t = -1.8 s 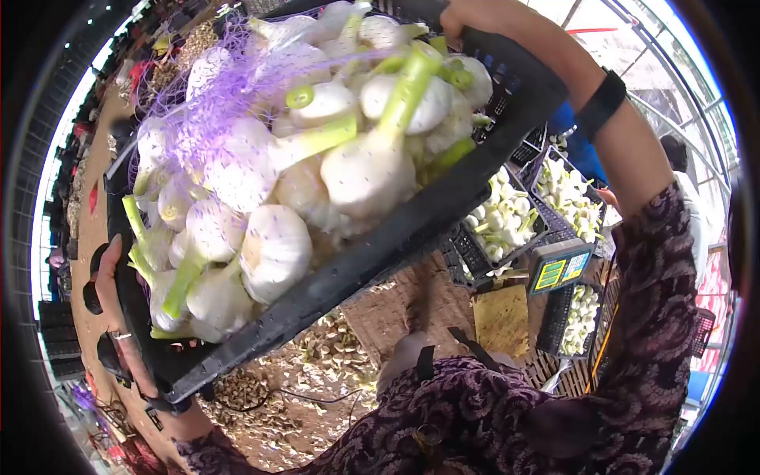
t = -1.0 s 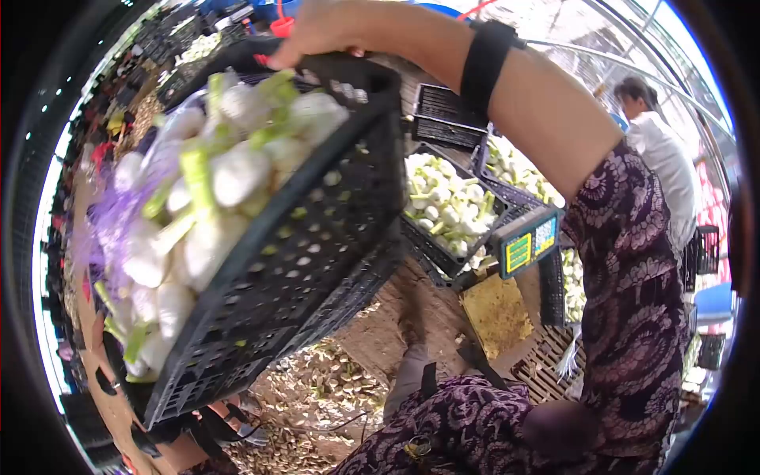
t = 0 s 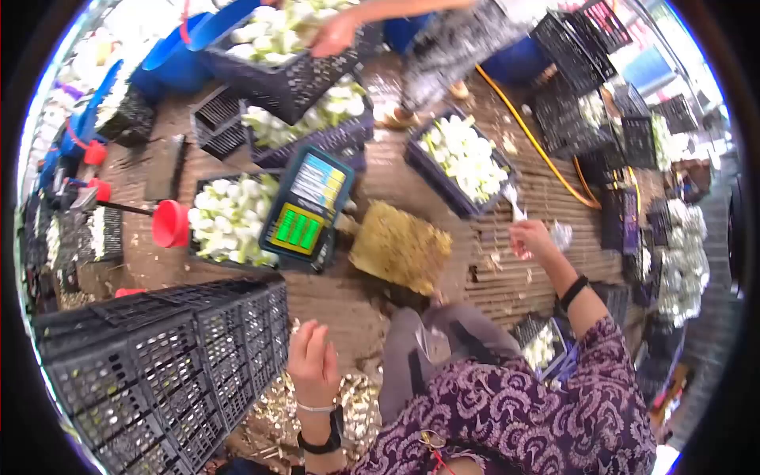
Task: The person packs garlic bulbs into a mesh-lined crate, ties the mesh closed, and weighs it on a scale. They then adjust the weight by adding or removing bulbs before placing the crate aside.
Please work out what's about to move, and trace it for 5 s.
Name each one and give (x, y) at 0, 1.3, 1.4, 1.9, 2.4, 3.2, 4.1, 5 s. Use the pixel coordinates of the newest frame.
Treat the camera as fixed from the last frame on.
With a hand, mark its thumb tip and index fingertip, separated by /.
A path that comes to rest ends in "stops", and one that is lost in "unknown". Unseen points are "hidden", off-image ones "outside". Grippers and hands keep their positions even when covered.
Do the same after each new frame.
black mesh-lined crate of garlic: (461, 160) (459, 162) (458, 162) (472, 186) (415, 246) (405, 248) stops
purple mesh liner bag: (461, 160) (459, 159) (458, 159) (469, 181) (414, 243) (404, 248) stops
garlic bulb with green stem: hidden hidden hidden hidden hidden hidden (428, 211) (446, 222)
white garlic bulb: hidden hidden hidden hidden (437, 261) (437, 261) (424, 253) (428, 258)
left hand: (323, 346)/(319, 329) (453, 181)/(444, 179) (449, 186)/(441, 184) (440, 210)/(437, 208) (377, 242)/(377, 240) (418, 279)/(412, 268) (432, 265)/(427, 258) (435, 260)/(434, 258)
right hand: (513, 232)/(510, 233) (481, 136)/(481, 137) (481, 141)/(483, 142) (510, 177)/(508, 176) (460, 253)/(459, 253) (459, 232)/(455, 229) (430, 219)/(422, 209) (452, 216)/(438, 217)

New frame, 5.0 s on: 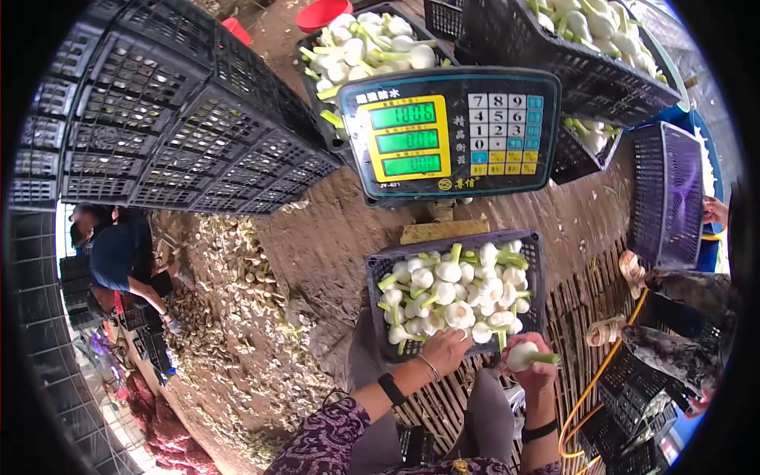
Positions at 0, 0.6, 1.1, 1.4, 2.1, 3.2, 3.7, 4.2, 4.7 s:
garlic bulb with green stem: (524, 356) (531, 363) (523, 345) (529, 355) (509, 353) (527, 356) (535, 369) (537, 377) (526, 379)
garlic bulb with green stem: hidden hidden hidden (501, 320) (501, 320) (501, 320) (511, 323) (512, 313) (501, 354)
white garlic bulb: (456, 330) (454, 338) (454, 338) (455, 335) (436, 340) (442, 338) hidden hidden hidden
left hand: (460, 350)/(463, 347) (461, 373)/(475, 361) (450, 368)/(457, 361) (452, 362)/(461, 356) (433, 340)/(437, 338) (455, 345)/(465, 321) (512, 341)/(518, 335) (523, 331)/(522, 326) (501, 361)/(501, 346)
right hand: (536, 364)/(526, 339) (545, 363)/(535, 347) (534, 346)/(525, 330) (542, 341)/(529, 340) (516, 342)/(512, 341) (535, 344)/(529, 345) (545, 357)/(538, 357) (549, 366)/(542, 366) (539, 369)/(527, 361)

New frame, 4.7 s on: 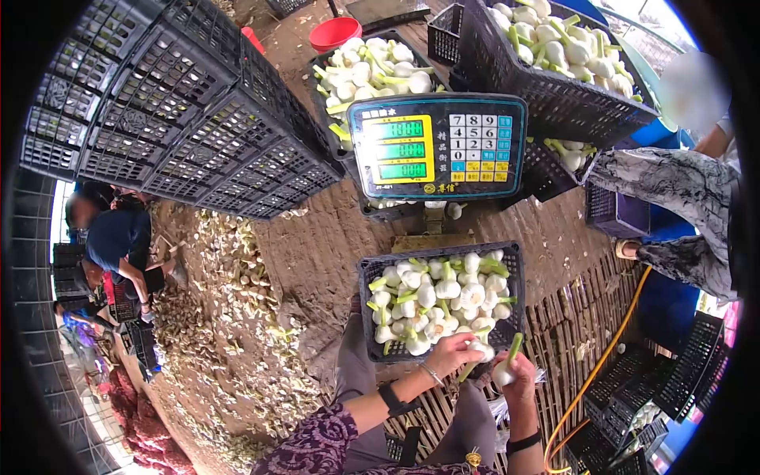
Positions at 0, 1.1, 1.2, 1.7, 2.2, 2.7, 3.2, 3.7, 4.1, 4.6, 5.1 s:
garlic bulb with green stem: (505, 373) (600, 103) hidden hidden hidden hidden hidden hidden hidden hidden hidden
garlic bulb with green stem: (481, 351) (595, 71) hidden hidden hidden hidden hidden hidden hidden hidden hidden
left hand: (480, 354)/(480, 342) (428, 340)/(429, 326) (411, 339)/(409, 323) (429, 344)/(440, 317) (430, 343)/(439, 317) (452, 314)/(451, 296) (381, 259)/(378, 246) (350, 253)/(359, 263) (342, 258)/(350, 259) (363, 255)/(363, 260) (357, 266)/(355, 267)
right hand: (516, 362)/(506, 356) (607, 73)/(594, 71) (600, 44)/(588, 44) (480, 334)/(484, 315) (490, 340)/(501, 329) (464, 305)/(472, 288) (535, 255)/(536, 249) (518, 247)/(513, 248) (525, 242)/(521, 244) (516, 231)/(519, 231) (516, 232)/(521, 231)

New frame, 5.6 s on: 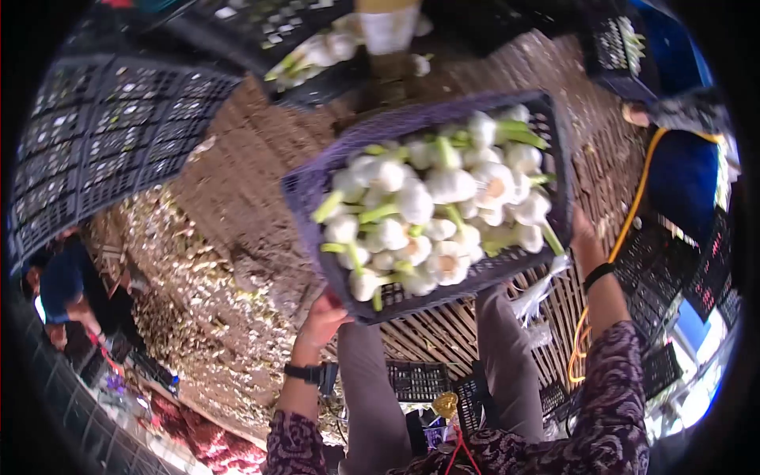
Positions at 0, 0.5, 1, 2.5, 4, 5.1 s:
purple mesh liner bag: (427, 199) (438, 192) (446, 189) (570, 198) (545, 216) (356, 250)
left hand: (342, 307)/(343, 275) (329, 293)/(332, 282) (329, 331)/(328, 325) (563, 221)/(562, 202) (547, 235)/(540, 232) (345, 324)/(343, 318)
right hand: (565, 188)/(550, 187) (560, 221)/(557, 223) (562, 226)/(560, 227) (600, 148)/(581, 149) (628, 273)/(634, 267) (377, 270)/(347, 275)

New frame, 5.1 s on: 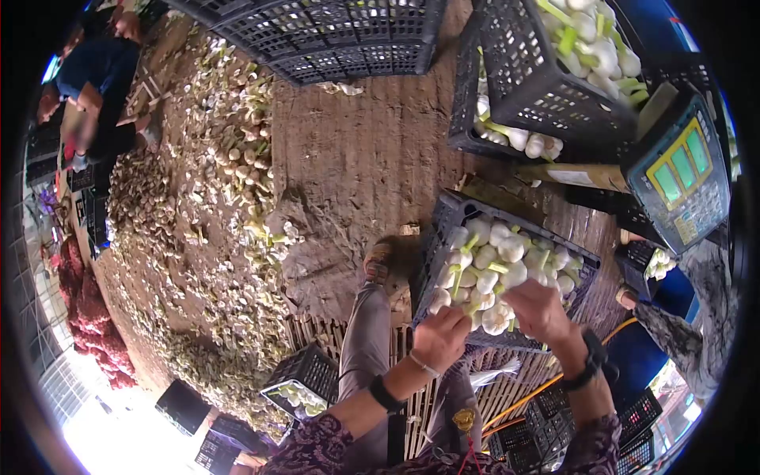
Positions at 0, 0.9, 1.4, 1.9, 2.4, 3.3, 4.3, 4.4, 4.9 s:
purple mesh liner bag: (499, 283) outside outside outside outside (490, 294) (530, 323) (528, 323) (547, 318)
left hand: (462, 324)/(467, 319) (374, 471)/(374, 468) (384, 458)/(385, 457) (377, 457)/(378, 453) (354, 465)/(350, 454) (411, 332)/(388, 310) (455, 375)/(457, 343) (445, 365)/(458, 318) (512, 346)/(516, 349)
right hand: (521, 302)/(510, 296) outside outside outside outside (443, 348)/(430, 344) (537, 364)/(529, 373) (530, 365)/(523, 370) (599, 397)/(604, 388)

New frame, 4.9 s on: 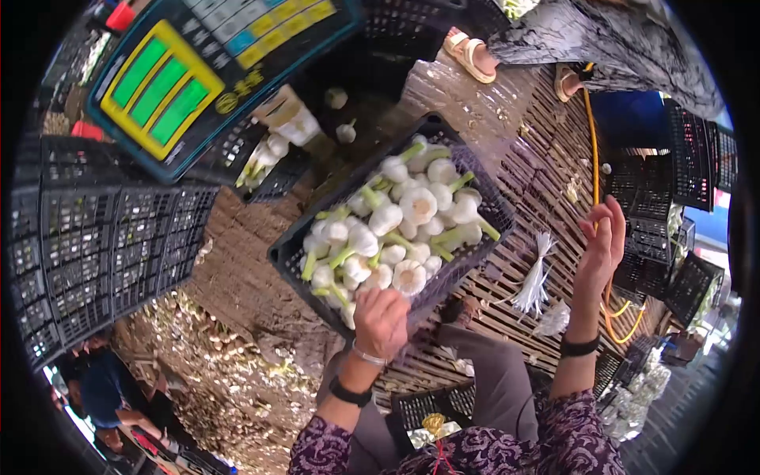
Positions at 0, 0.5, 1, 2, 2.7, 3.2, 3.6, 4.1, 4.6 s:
purple mesh liner bag: (410, 243) (468, 196) (446, 233) (397, 244) (428, 286) (401, 269) (405, 252) (428, 294) (379, 266)
left hand: (398, 308)/(402, 308) (411, 285)/(421, 286) (412, 300)/(423, 301) (423, 272)/(431, 272) (433, 279)/(444, 279) (414, 285)/(384, 250) (421, 261)/(409, 240) (405, 254)/(408, 252) (392, 252)/(394, 258)
right hand: (590, 221)/(592, 199) (519, 274)/(518, 244) (525, 201)/(523, 182) (418, 262)/(431, 216) (417, 287)/(399, 265) (403, 289)/(399, 290) (376, 267)/(377, 249) (495, 305)/(492, 294) (539, 277)/(538, 281)

